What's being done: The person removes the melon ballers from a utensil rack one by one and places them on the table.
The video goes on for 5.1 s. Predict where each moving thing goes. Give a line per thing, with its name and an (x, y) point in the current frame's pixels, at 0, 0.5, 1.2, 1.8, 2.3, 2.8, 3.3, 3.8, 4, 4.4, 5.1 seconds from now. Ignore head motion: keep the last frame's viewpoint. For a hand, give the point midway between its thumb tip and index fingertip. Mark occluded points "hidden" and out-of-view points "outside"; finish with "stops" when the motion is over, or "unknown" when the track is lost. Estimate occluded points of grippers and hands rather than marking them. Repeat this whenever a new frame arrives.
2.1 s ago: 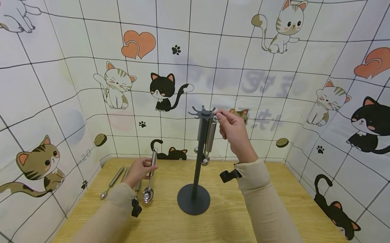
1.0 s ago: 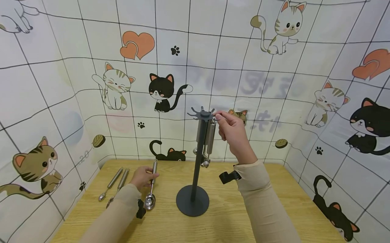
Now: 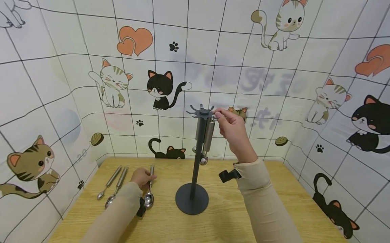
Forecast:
small steel melon baller: (208, 140) (208, 140) (208, 140) (208, 140) (208, 140) (208, 140) (212, 141) (213, 141) (216, 143) (214, 145) (191, 149)
left hand: (156, 178) (155, 178) (156, 165) (180, 155) (201, 151) (210, 146) (217, 145) (218, 141) (221, 142) (219, 146) (196, 148)

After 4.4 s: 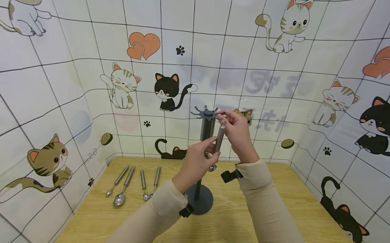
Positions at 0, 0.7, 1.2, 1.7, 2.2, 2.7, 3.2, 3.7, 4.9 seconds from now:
small steel melon baller: (218, 145) (194, 148) (185, 150) (183, 151) (174, 153) (161, 162) (160, 167) (161, 171) (165, 184)
dark gray rotating utensil rack: (199, 184) (199, 184) (198, 162) (198, 163) (202, 159) stops
left hand: (222, 145) (200, 148) (194, 150) (192, 151) (183, 154) (169, 159) (167, 163) (168, 166) (170, 177)
right hand: (220, 114) (217, 117) (211, 112) (211, 111) (214, 111) (215, 113) (215, 114) (226, 108) (219, 110)

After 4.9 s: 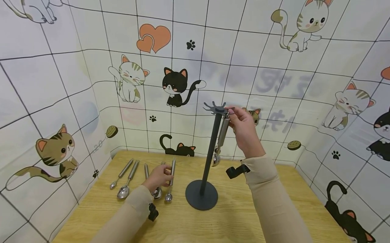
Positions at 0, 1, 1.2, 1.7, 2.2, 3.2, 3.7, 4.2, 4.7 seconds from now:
left hand: (175, 173) (176, 178) (176, 179) (175, 180) (174, 170) (222, 141) (225, 140) (231, 140) (224, 145)

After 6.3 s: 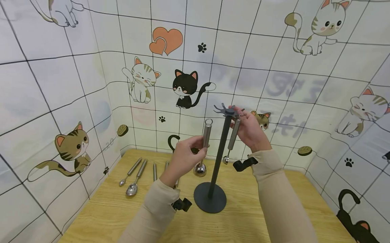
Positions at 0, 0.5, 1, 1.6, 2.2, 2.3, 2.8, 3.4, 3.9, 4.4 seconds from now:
large steel melon baller: (204, 147) (198, 153) (193, 161) (189, 169) (189, 174) (189, 175) (187, 182) (188, 184) stops
left hand: (211, 145) (205, 150) (199, 155) (194, 160) (194, 164) (194, 165) (193, 171) (193, 175) (192, 177) (190, 180)

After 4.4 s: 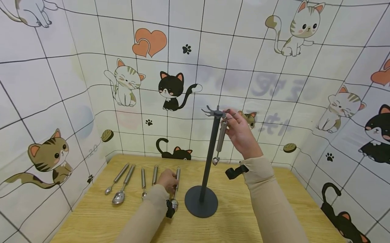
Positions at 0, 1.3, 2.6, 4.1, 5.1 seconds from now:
large steel melon baller: (176, 189) (187, 194) stops
small steel melon baller: (220, 142) (220, 142) (220, 142) (225, 141) (229, 148)
left hand: (180, 183) (164, 177) (149, 171) (227, 139) (233, 140)
right hand: (227, 113) (227, 113) (226, 113) (235, 109) (230, 109)

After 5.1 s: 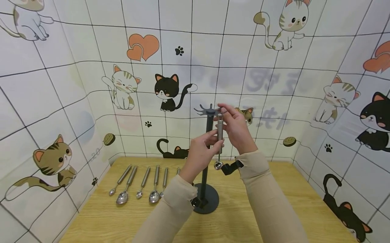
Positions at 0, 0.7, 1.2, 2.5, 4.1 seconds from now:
small steel melon baller: (219, 143) (214, 146) (193, 154) (144, 177) (100, 215)
left hand: (226, 136) (220, 140) (199, 148) (150, 170) (109, 199)

